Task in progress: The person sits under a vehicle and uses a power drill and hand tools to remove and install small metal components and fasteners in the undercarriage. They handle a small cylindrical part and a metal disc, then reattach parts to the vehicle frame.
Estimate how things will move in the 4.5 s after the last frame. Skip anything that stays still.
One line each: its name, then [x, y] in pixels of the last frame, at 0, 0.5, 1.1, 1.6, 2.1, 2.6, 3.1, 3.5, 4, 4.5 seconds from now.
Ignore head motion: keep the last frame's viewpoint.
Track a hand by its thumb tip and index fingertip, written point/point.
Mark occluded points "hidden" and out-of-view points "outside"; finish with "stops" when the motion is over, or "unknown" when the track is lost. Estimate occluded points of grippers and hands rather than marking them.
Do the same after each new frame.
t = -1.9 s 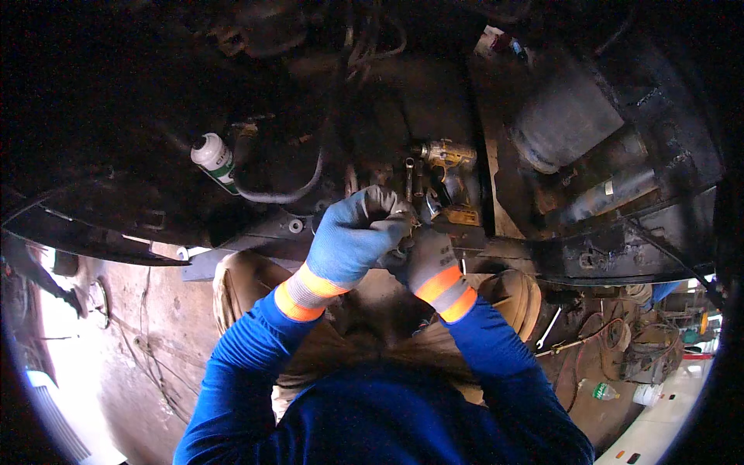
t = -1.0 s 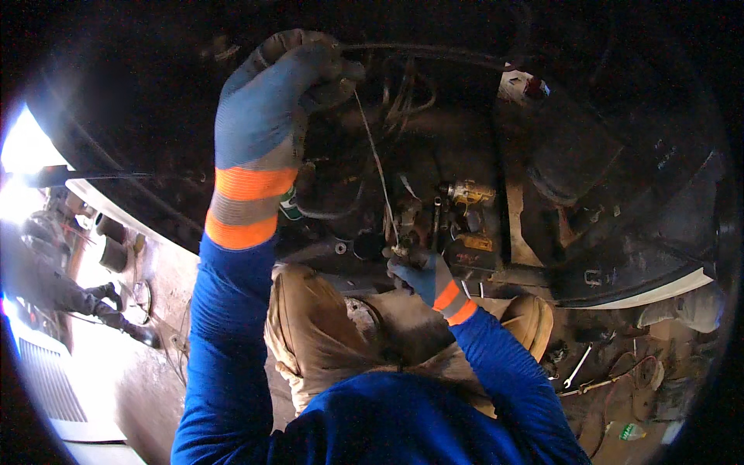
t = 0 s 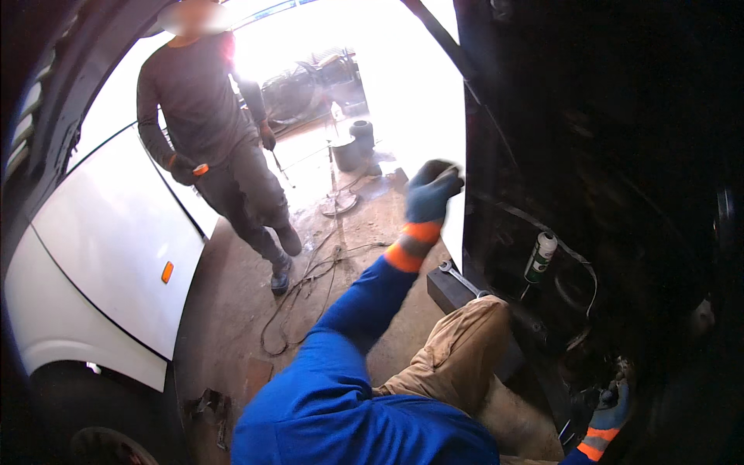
small brass threaded fitting: [622, 366] hidden hidden hidden hidden hidden hidden [582, 362] [609, 371] [601, 373]
orange tape spool cover: [201, 170] [239, 174] [540, 377] [566, 345] [562, 359] [555, 373] [589, 367] stops
white thread seal tape spool: hidden hidden [533, 382] [606, 372] [596, 371] [552, 383] [595, 369] stops
left hand: [456, 170]/[456, 162] [230, 183]/[246, 168] [528, 366]/[541, 365] [559, 352]/[568, 349] [556, 369]/[575, 355] [549, 381]/[565, 373] [413, 309]/[415, 301] [379, 332]/[375, 326] [593, 376]/[607, 358] [584, 377]/[597, 367]
right hand: [614, 392]/[621, 378] [594, 374]/[590, 365] [522, 398]/[534, 373] [578, 384]/[591, 374] [575, 383]/[585, 373] [532, 392]/[544, 378] [587, 371]/[597, 362] [579, 368]/[586, 351] [609, 382]/[646, 356] [602, 384]/[627, 363]

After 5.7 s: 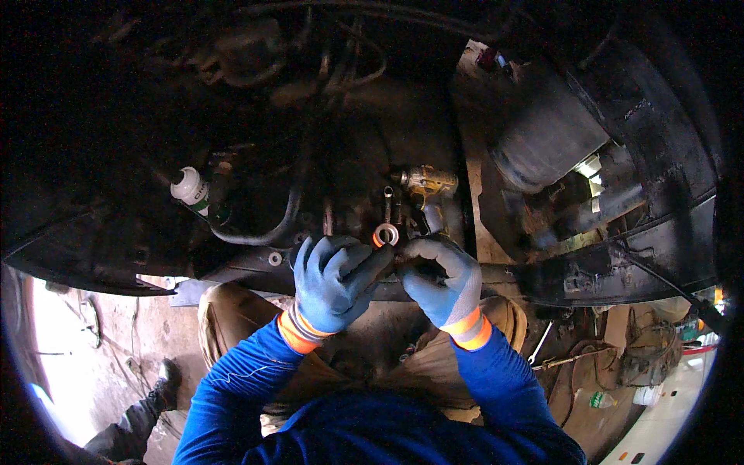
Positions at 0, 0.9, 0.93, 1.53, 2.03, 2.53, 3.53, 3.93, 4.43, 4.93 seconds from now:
small brass threaded fitting: [395, 260] [402, 254] [401, 254] [401, 257] hidden hidden [413, 271] [412, 280] [403, 267] [404, 265]
left hand: [365, 281]/[383, 254] [385, 271]/[378, 251] [386, 271]/[380, 249] [381, 277]/[395, 246] [377, 285]/[392, 265] [395, 292]/[397, 271] [398, 290]/[409, 267] [403, 293]/[409, 278] [389, 284]/[393, 267] [386, 272]/[397, 265]
right hand: [411, 271]/[412, 253] [416, 259]/[419, 245] [415, 260]/[418, 246] [411, 271]/[416, 256] [410, 279]/[414, 262] [418, 284]/[416, 271] [428, 277]/[429, 256] [425, 281]/[426, 272] [409, 260]/[407, 247] [413, 280]/[410, 250]

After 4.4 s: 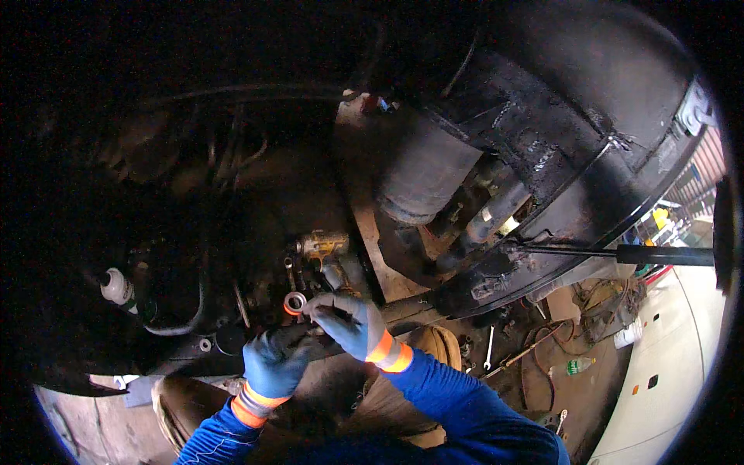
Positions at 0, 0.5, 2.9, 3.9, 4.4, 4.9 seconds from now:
small brass threaded fitting: [314, 329] [313, 328] [273, 325] [398, 46] [387, 44] [390, 40]
black rubber hose: [464, 64] [464, 64] [428, 14] [452, 5] [442, 5] [438, 6]
left hand: [307, 347]/[307, 331] [301, 337]/[309, 329] [280, 336]/[286, 319] [395, 51]/[393, 44] [382, 55]/[378, 49] [390, 49]/[386, 43]
right hand: [317, 322]/[312, 312] [326, 338]/[314, 314] [403, 41]/[405, 45] [423, 30]/[413, 29] [414, 34]/[402, 32] [407, 35]/[394, 36]

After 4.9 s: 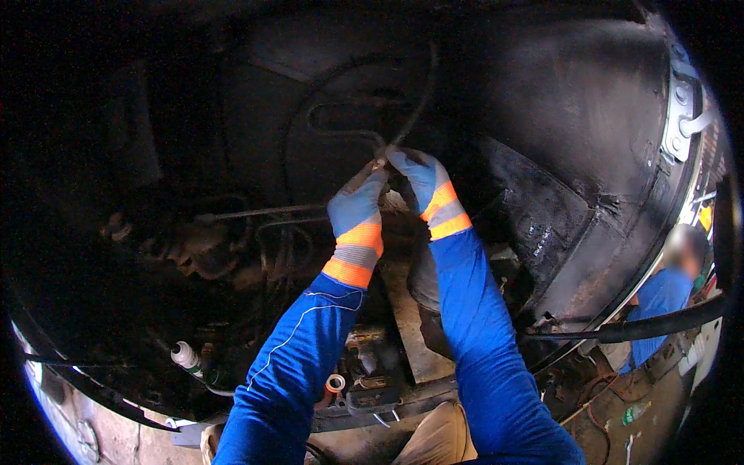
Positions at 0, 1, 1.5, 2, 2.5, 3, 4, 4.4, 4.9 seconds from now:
small brass threaded fitting: [380, 163] [382, 150] [383, 153] [393, 172] [388, 169] [392, 176] [391, 178] [398, 185] hidden
black rubber hose: [418, 110] [424, 97] [416, 102] [419, 113] [420, 117] [421, 121] [419, 125] [421, 125] [416, 146]
left hand: [380, 173]/[378, 165] [380, 160]/[376, 153] [384, 163]/[381, 153] [384, 160]/[398, 164] [394, 176]/[384, 175] [383, 175]/[392, 176] [397, 183]/[381, 177] [376, 175]/[389, 176] [397, 431]/[405, 432]
right hand: [395, 153]/[388, 152] [399, 141]/[387, 140] [397, 146]/[385, 141] [411, 154]/[393, 155] [405, 157]/[392, 159] [405, 165]/[392, 163] [395, 163]/[395, 162] [400, 163]/[399, 165] [403, 175]/[394, 169]

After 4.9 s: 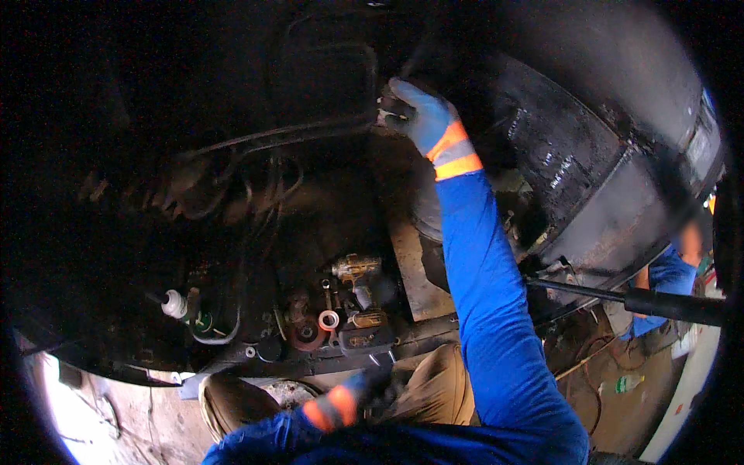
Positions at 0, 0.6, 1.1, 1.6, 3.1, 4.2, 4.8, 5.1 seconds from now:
black rubber hose: [416, 55] [444, 11] [435, 22] [434, 21] [423, 30] stops
left hand: [393, 376]/[402, 378] [350, 364]/[361, 332] [376, 100]/[375, 77] [379, 91]/[373, 81] [392, 96]/[379, 87] [379, 85]/[398, 96] [398, 93]/[379, 93] [389, 91]/[396, 93]
right hand: [401, 86]/[391, 80] [417, 55]/[409, 48] [414, 66]/[405, 60] [408, 67]/[405, 62] [393, 70]/[392, 65] [400, 68]/[394, 71] stops

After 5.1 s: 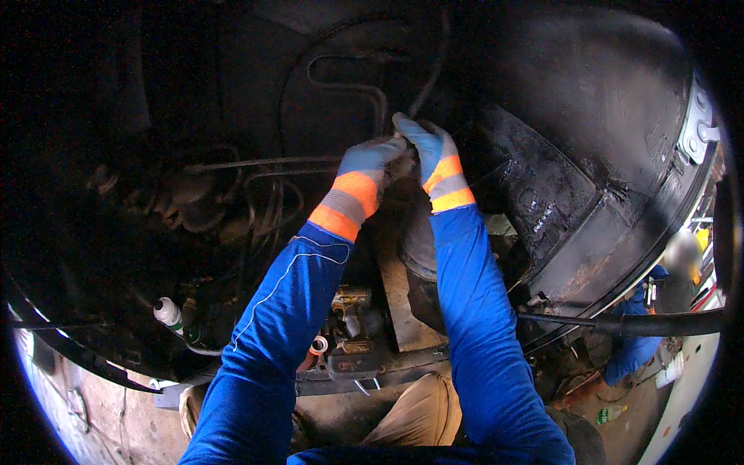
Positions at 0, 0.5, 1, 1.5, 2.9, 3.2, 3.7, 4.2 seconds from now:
small brass threaded fitting: [398, 137] [400, 139] [399, 118] [390, 129] [392, 129] [393, 146] [410, 136] [427, 126]
black rubber hose: [431, 81] [438, 84] [441, 73] [435, 85] [432, 89] [430, 101] [442, 117] [423, 81]
left hand: [396, 137]/[402, 139] [401, 142]/[395, 145] [392, 123]/[395, 126] [387, 132]/[389, 137] [385, 129]/[392, 141] [399, 155]/[402, 168] [402, 173]/[415, 169] [419, 116]/[426, 112]
right hand: [405, 116]/[400, 120] [407, 120]/[401, 124] [410, 115]/[402, 106] [407, 124]/[402, 113] [411, 125]/[402, 118] [410, 137]/[398, 132] [430, 151]/[420, 146] [375, 217]/[377, 210]

